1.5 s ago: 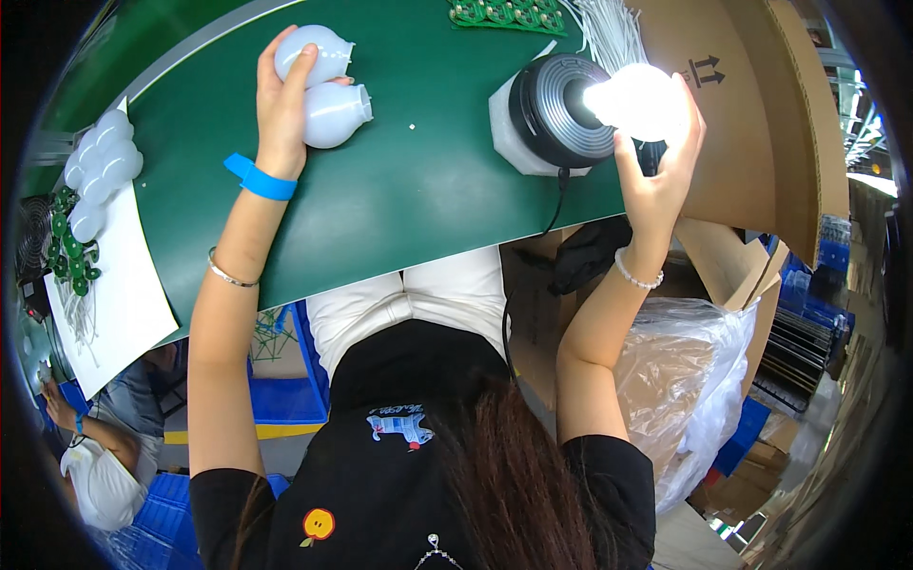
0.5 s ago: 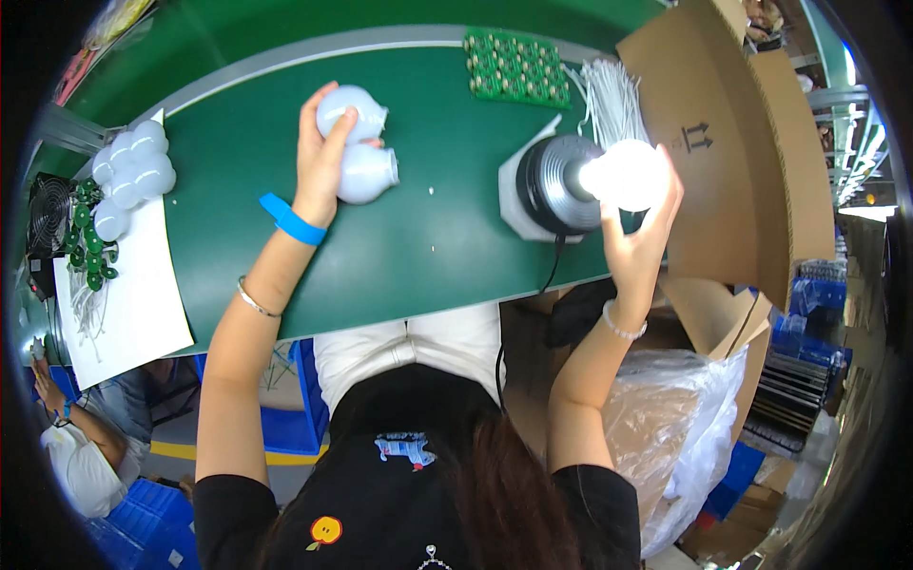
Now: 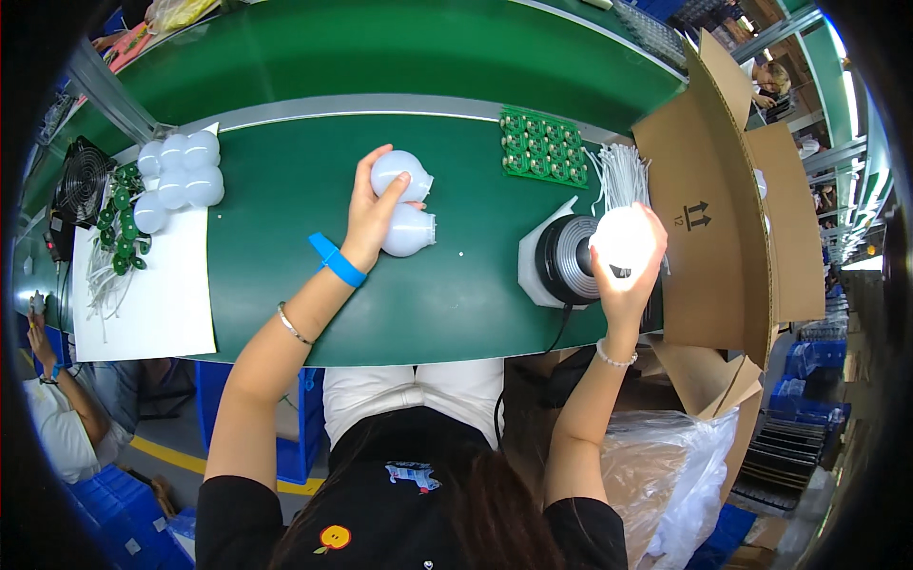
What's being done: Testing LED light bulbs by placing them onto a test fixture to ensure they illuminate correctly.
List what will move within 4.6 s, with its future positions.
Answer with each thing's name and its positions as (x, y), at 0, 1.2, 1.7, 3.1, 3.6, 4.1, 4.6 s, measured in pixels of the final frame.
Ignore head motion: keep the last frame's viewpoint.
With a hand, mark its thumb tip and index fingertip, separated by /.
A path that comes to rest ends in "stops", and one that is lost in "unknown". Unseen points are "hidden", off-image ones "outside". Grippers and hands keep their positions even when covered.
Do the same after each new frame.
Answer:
white plastic bulb globe: (623, 238) (620, 230) (621, 248) (625, 242) (624, 263) (624, 243) (627, 245)
right hand: (593, 246)/(645, 211) (589, 250)/(644, 211) (591, 263)/(655, 244) (585, 249)/(666, 225) (596, 280)/(657, 249) (589, 245)/(664, 224) (593, 255)/(651, 224)

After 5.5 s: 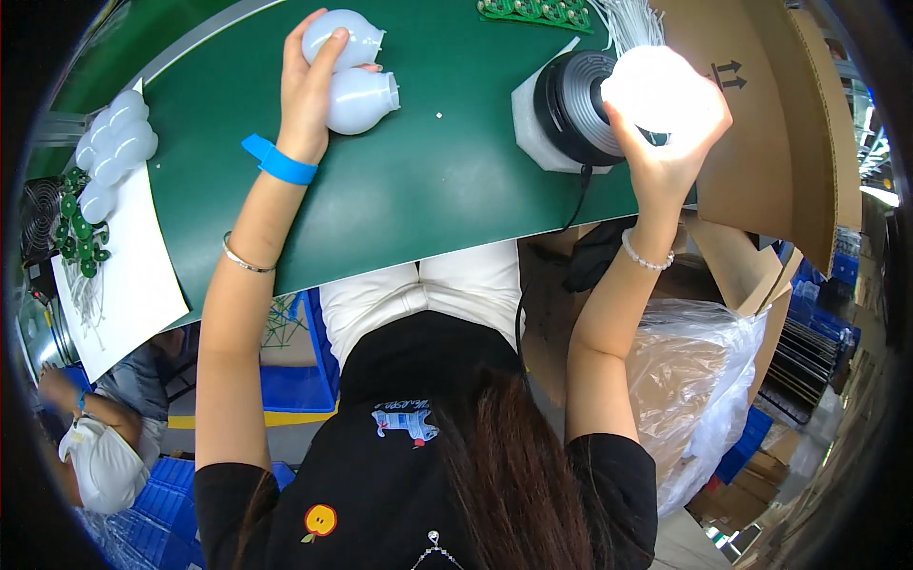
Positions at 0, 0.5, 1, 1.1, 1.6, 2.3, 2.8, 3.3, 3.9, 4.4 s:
white plastic bulb globe: (341, 40) (342, 41) (343, 40) (344, 40) (350, 56) (354, 54) (354, 55) (354, 57) (343, 40) (342, 42)
right hand: (607, 101)/(695, 72) (611, 90)/(687, 50) (629, 99)/(687, 48) (630, 102)/(688, 51) (616, 113)/(679, 58) (632, 113)/(686, 58) (630, 103)/(691, 57) (651, 110)/(691, 56) (632, 103)/(690, 55) (630, 108)/(687, 65)

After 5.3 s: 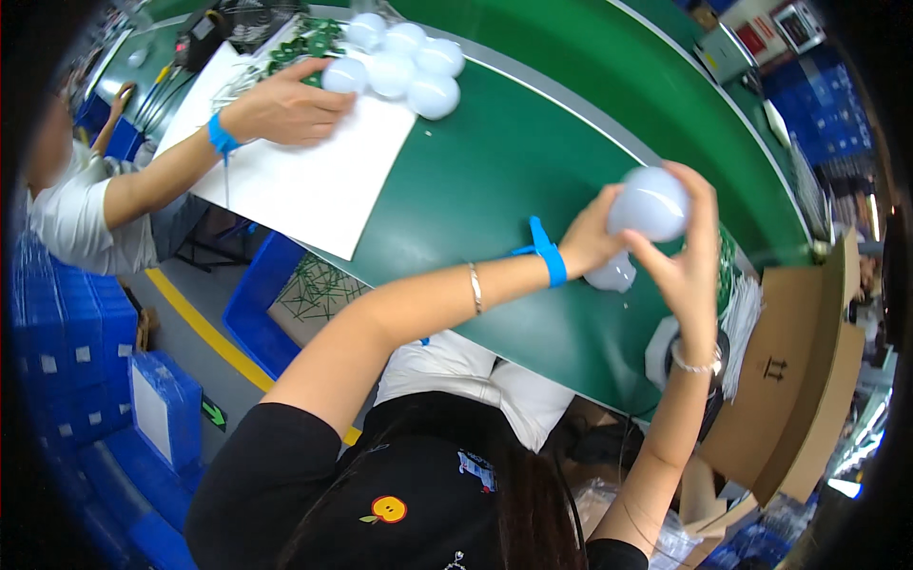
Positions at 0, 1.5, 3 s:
white plastic bulb globe: (611, 269) (612, 241) (606, 230)
left hand: (640, 236)/(634, 195) (626, 200)/(623, 185) (603, 165)/(610, 167)
right hand: (630, 234)/(671, 171) (395, 144)/(412, 84) unknown

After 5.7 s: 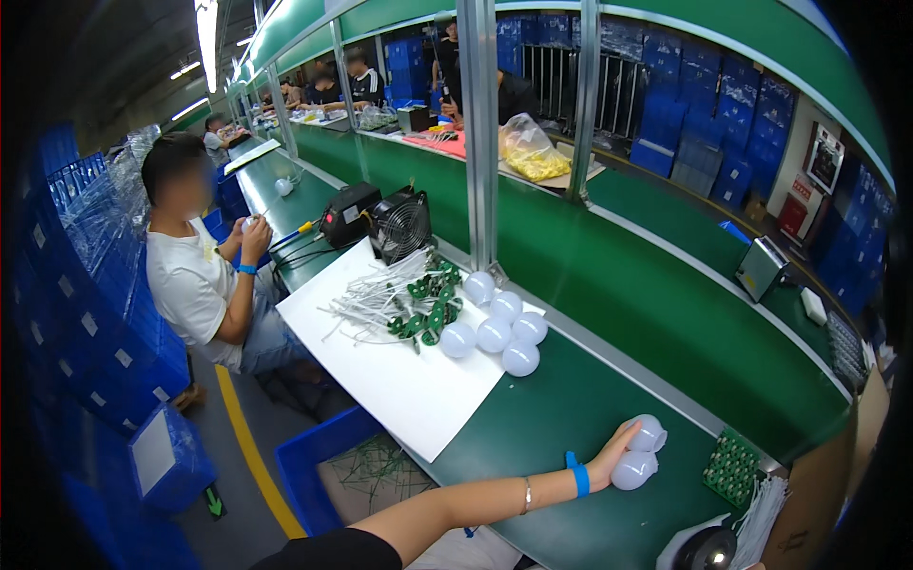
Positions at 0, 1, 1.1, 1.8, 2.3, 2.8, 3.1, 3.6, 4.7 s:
white plastic bulb globe: (645, 435) (647, 434) (645, 434) (657, 455) (663, 462) (668, 472) (668, 467) (670, 502) outside
white plastic bulb globe: (633, 469) (634, 467) (635, 468) (630, 489) (627, 491) (623, 496) (614, 493) (622, 487) (638, 473)
left hand: (638, 423)/(647, 420) (638, 420)/(646, 418) (638, 420)/(646, 417) (657, 446)/(666, 435) (657, 462)/(664, 429) (650, 474)/(661, 447) (641, 453)/(649, 461) (642, 454)/(647, 454) (643, 490)/(647, 460)

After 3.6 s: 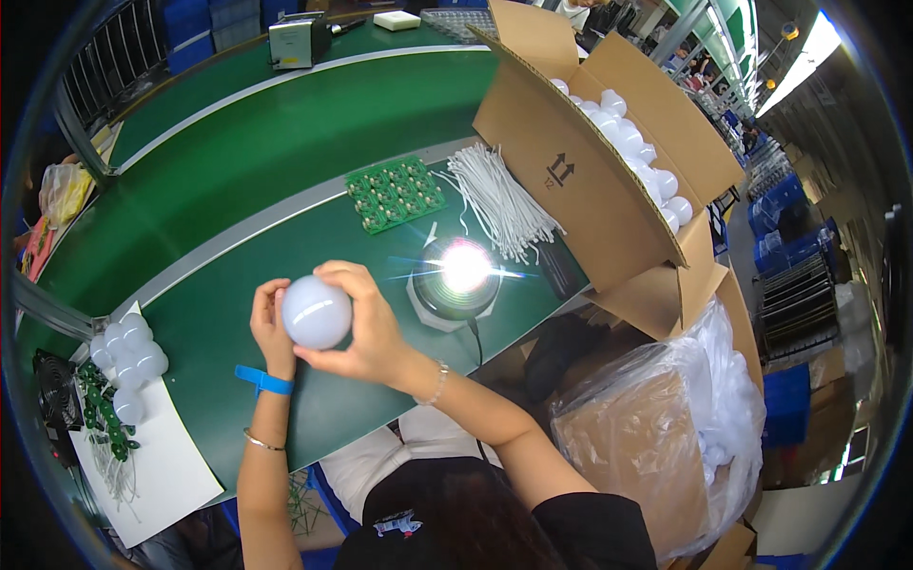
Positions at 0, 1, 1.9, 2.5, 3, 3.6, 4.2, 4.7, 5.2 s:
white plastic bulb globe: (317, 312) (524, 266) (488, 254) (477, 251) (480, 246) (477, 248) (483, 263) (483, 240) (482, 246)
white plastic bulb globe: (311, 326) (304, 305) (314, 310) (313, 310) (313, 310) (313, 310) (312, 309) (311, 310) hidden
left hand: (284, 291)/(290, 285) (328, 306)/(297, 288) (327, 303)/(311, 286) (328, 303)/(311, 286) unknown
right hand: (306, 343)/(331, 272) (517, 287)/(551, 243) (475, 286)/(503, 226) (453, 285)/(488, 220) (448, 276)/(496, 214) (452, 279)/(481, 227) (476, 292)/(501, 243) (456, 265)/(491, 211) (465, 274)/(492, 217)

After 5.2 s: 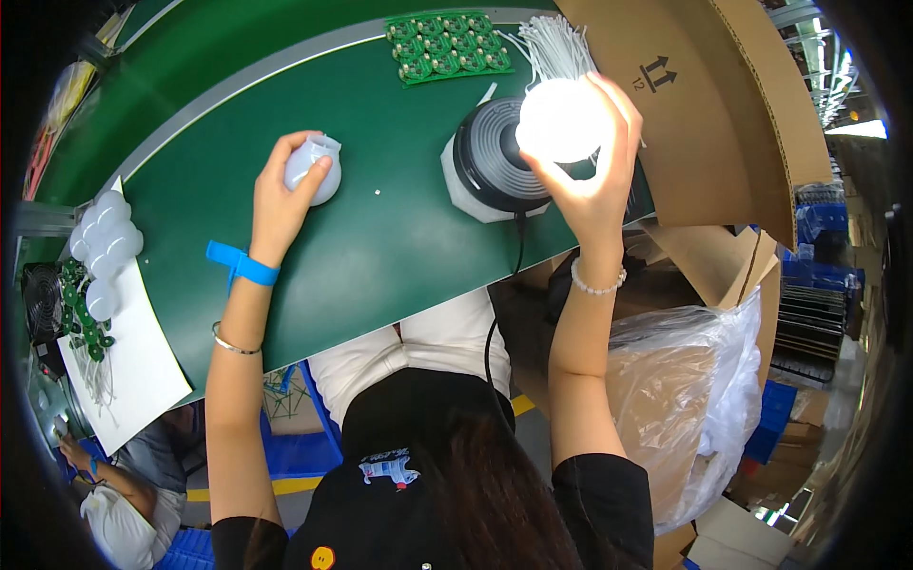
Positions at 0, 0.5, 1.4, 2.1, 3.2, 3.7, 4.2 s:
right hand: (529, 153)/(586, 87) (546, 161)/(600, 92) (558, 166)/(608, 103) (535, 146)/(604, 87) (540, 169)/(600, 108) (515, 144)/(592, 82) (544, 147)/(605, 83)

